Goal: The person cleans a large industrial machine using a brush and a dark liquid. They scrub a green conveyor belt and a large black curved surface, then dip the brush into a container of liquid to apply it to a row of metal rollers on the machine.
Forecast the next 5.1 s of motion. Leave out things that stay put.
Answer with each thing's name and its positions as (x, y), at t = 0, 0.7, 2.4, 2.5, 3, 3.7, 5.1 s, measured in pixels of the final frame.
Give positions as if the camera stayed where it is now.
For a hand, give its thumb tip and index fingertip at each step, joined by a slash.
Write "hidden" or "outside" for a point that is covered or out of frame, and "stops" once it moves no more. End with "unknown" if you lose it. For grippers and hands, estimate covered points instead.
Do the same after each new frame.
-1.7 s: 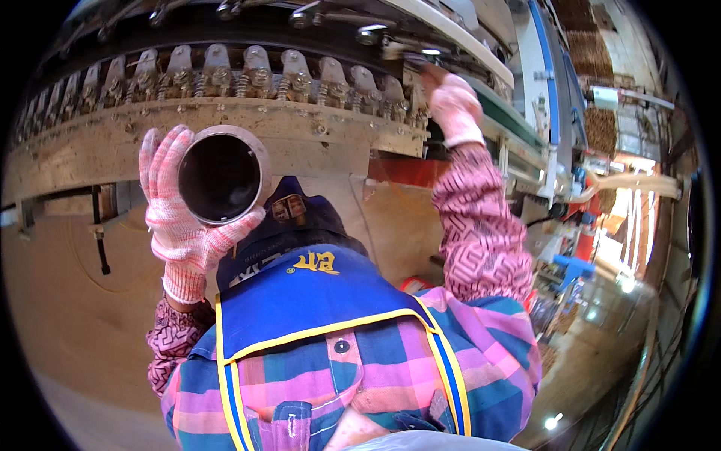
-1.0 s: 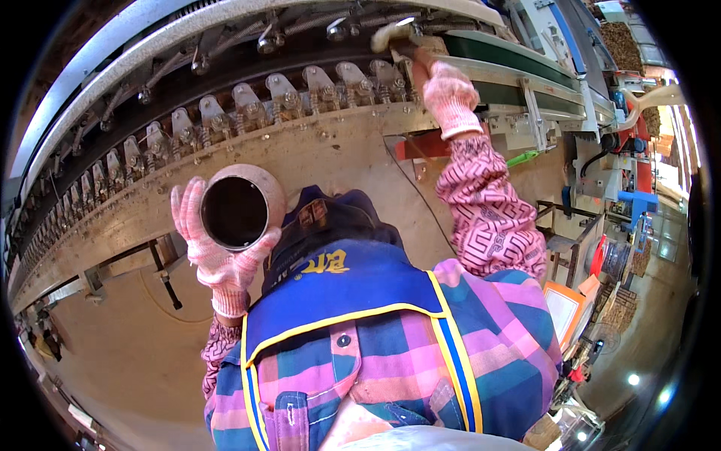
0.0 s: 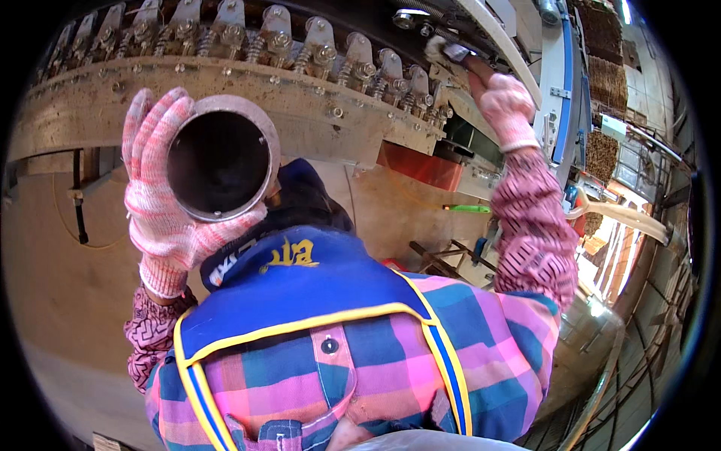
round metal cup: (222, 159) (219, 155) (222, 154) (226, 151) (219, 155) (218, 157) (211, 146)
wooden-handled paintbrush: (457, 54) (441, 52) (463, 56) (458, 55) (508, 92) (443, 46) (472, 59)
left hand: (257, 205)/(184, 98) (255, 200)/(183, 99) (258, 192)/(185, 95) (262, 189)/(188, 92) (257, 188)/(181, 93) (258, 196)/(186, 97) (250, 185)/(168, 81)
right hand: (473, 80)/(474, 67) (456, 74)/(457, 61) (477, 67)/(475, 57) (467, 76)/(469, 64) (530, 113)/(527, 99) (470, 75)/(470, 64) (480, 75)/(478, 62)

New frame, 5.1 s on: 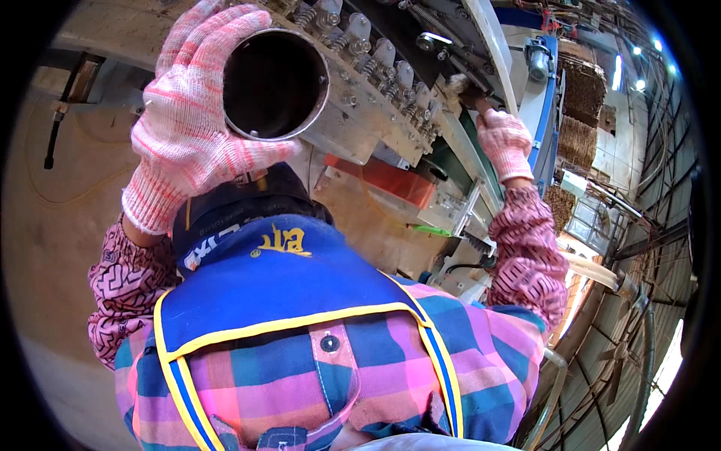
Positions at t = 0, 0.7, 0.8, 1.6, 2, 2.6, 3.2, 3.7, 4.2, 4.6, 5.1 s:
round metal cup: (276, 85) (276, 74) (274, 80) (245, 88) (258, 92) (277, 98) (275, 94) (277, 92) (283, 93) (282, 92) (269, 93)
wooden-handled paintbrush: (470, 96) (451, 78) (448, 75) (342, 96) (282, 92) (319, 111) (317, 103) (317, 106) (346, 105) (342, 102) (330, 112)
left hand: (287, 136)/(273, 10) (288, 131)/(273, 2) (285, 133)/(271, 5) (267, 134)/(255, 18) (263, 141)/(258, 31) (288, 145)/(274, 36) (287, 142)/(274, 36) (284, 139)/(271, 32) (289, 138)/(276, 36) (292, 141)/(278, 34) (281, 140)/(272, 33)
right hand: (473, 111)/(474, 99) (459, 95)/(464, 86) (455, 88)/(461, 79) (389, 158)/(397, 110) (327, 129)/(341, 110) (360, 165)/(368, 128) (361, 160)/(364, 120) (372, 155)/(379, 112) (409, 148)/(390, 124) (384, 156)/(384, 102) (374, 170)/(376, 118)

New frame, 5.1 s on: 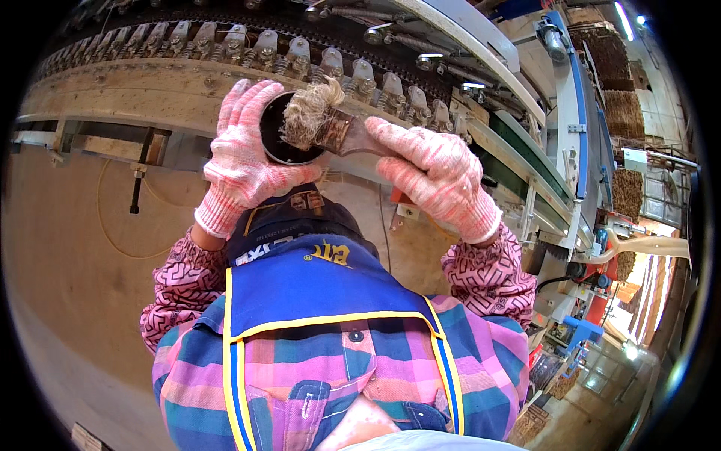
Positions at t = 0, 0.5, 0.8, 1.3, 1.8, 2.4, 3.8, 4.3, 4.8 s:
round metal cup: (291, 130) (291, 133) (292, 134) (294, 127) (293, 126) (290, 123) (277, 138) stops
wooden-handled paintbrush: (337, 131) (445, 81) (430, 58) (419, 56) (439, 62) (433, 56) (441, 96) (414, 80) (425, 83)
left hand: (312, 166)/(278, 85) (307, 176)/(272, 89) (308, 178)/(270, 88) (310, 170)/(274, 79) (310, 167)/(267, 83) (310, 161)/(265, 82) (292, 175)/(258, 93) stops
right hand: (389, 171)/(375, 126) (454, 97)/(453, 78) (442, 76)/(437, 60) (439, 77)/(437, 62) (452, 70)/(446, 56) (447, 64)/(442, 52) (446, 108)/(450, 100) (426, 93)/(432, 87) (430, 103)/(436, 93)

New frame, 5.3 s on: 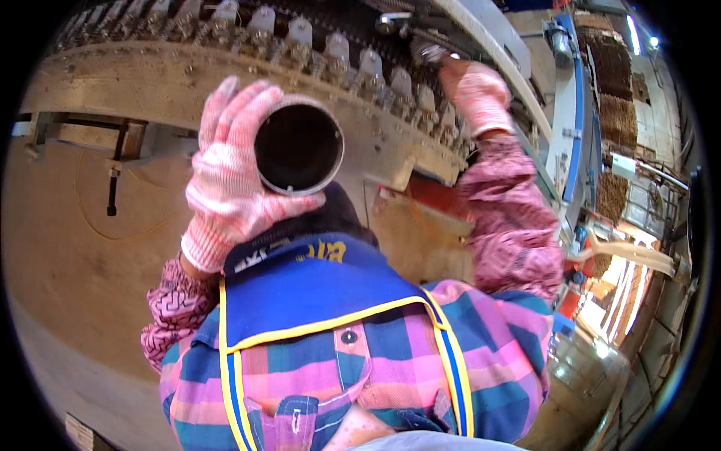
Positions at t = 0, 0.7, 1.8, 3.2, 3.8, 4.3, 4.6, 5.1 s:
round metal cup: (299, 145) (311, 147) (309, 151) (301, 144) (301, 146) (316, 146) stops
wooden-handled paintbrush: (435, 55) (445, 60) (431, 80) (475, 121) (469, 93) (446, 56) (441, 54) (431, 50)
left hand: (304, 193)/(269, 92) (314, 193)/(282, 88) (321, 198)/(288, 96) (308, 187)/(275, 88) (317, 195)/(279, 89) (323, 192)/(289, 90) (319, 191)/(285, 90) (322, 190)/(292, 81)
right hand: (438, 69)/(442, 60) (452, 75)/(451, 57) (445, 100)/(450, 91) (482, 138)/(482, 129) (482, 112)/(478, 100) (448, 71)/(450, 60) (446, 69)/(450, 59) (443, 66)/(445, 57)

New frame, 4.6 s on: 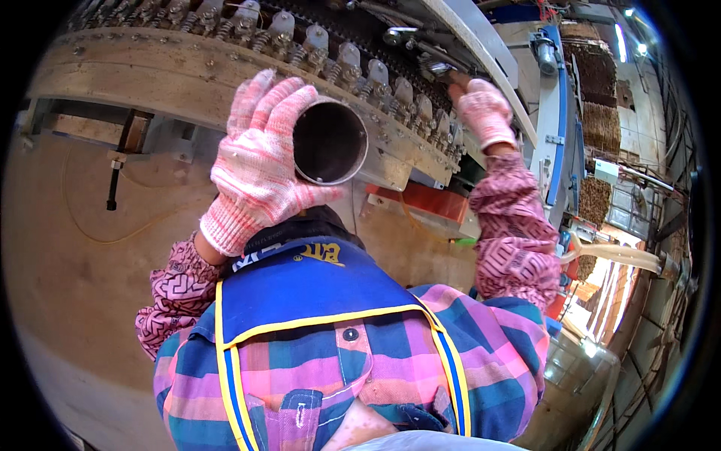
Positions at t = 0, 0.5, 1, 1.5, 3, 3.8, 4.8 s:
round metal cup: (329, 142) (331, 142) (350, 150) (356, 151) (356, 151) (209, 106) (115, 84)
wooden-handled paintbrush: (440, 71) (432, 67) (421, 49) (403, 36) (395, 38) (411, 42) (409, 40)
left hand: (330, 186)/(312, 92) (333, 185)/(318, 84) (349, 195)/(335, 94) (353, 187)/(335, 89) (352, 191)/(336, 95) (226, 157)/(187, 48) (142, 116)/(100, 49)
right hand: (445, 85)/(449, 76) (442, 82)/(444, 74) (440, 70)/(439, 60) (414, 48)/(417, 40) (404, 45)/(407, 40) (417, 45)/(422, 41) (415, 50)/(421, 43)

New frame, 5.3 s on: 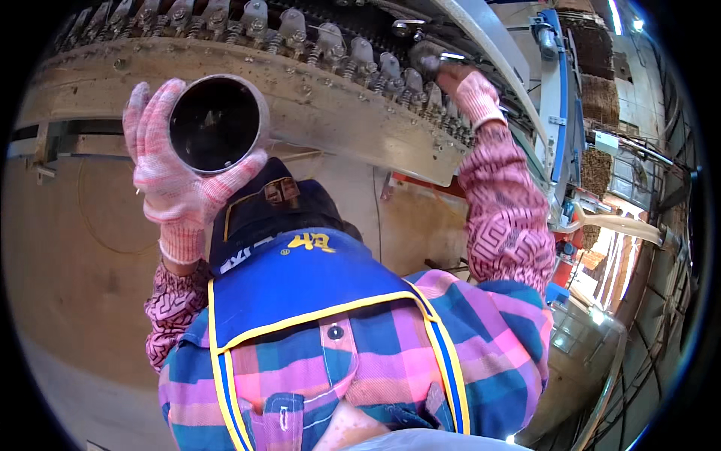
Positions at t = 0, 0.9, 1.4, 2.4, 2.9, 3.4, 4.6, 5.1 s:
round metal cup: (219, 124) (218, 138) (226, 135) (243, 128) (250, 129) (243, 126) (265, 112) (279, 109)
wooden-handled paintbrush: (433, 64) (452, 73) (450, 65) (444, 71) (458, 92) (449, 75) (423, 61) (281, 99)
left hand: (258, 152)/(183, 84) (252, 168)/(186, 92) unknown
right hand: (439, 84)/(441, 77) (460, 96)/(467, 78) (452, 80)/(459, 61) (441, 92)/(451, 84) (453, 105)/(453, 105) (447, 94)/(456, 90) (444, 104)/(445, 58) (345, 123)/(308, 98)

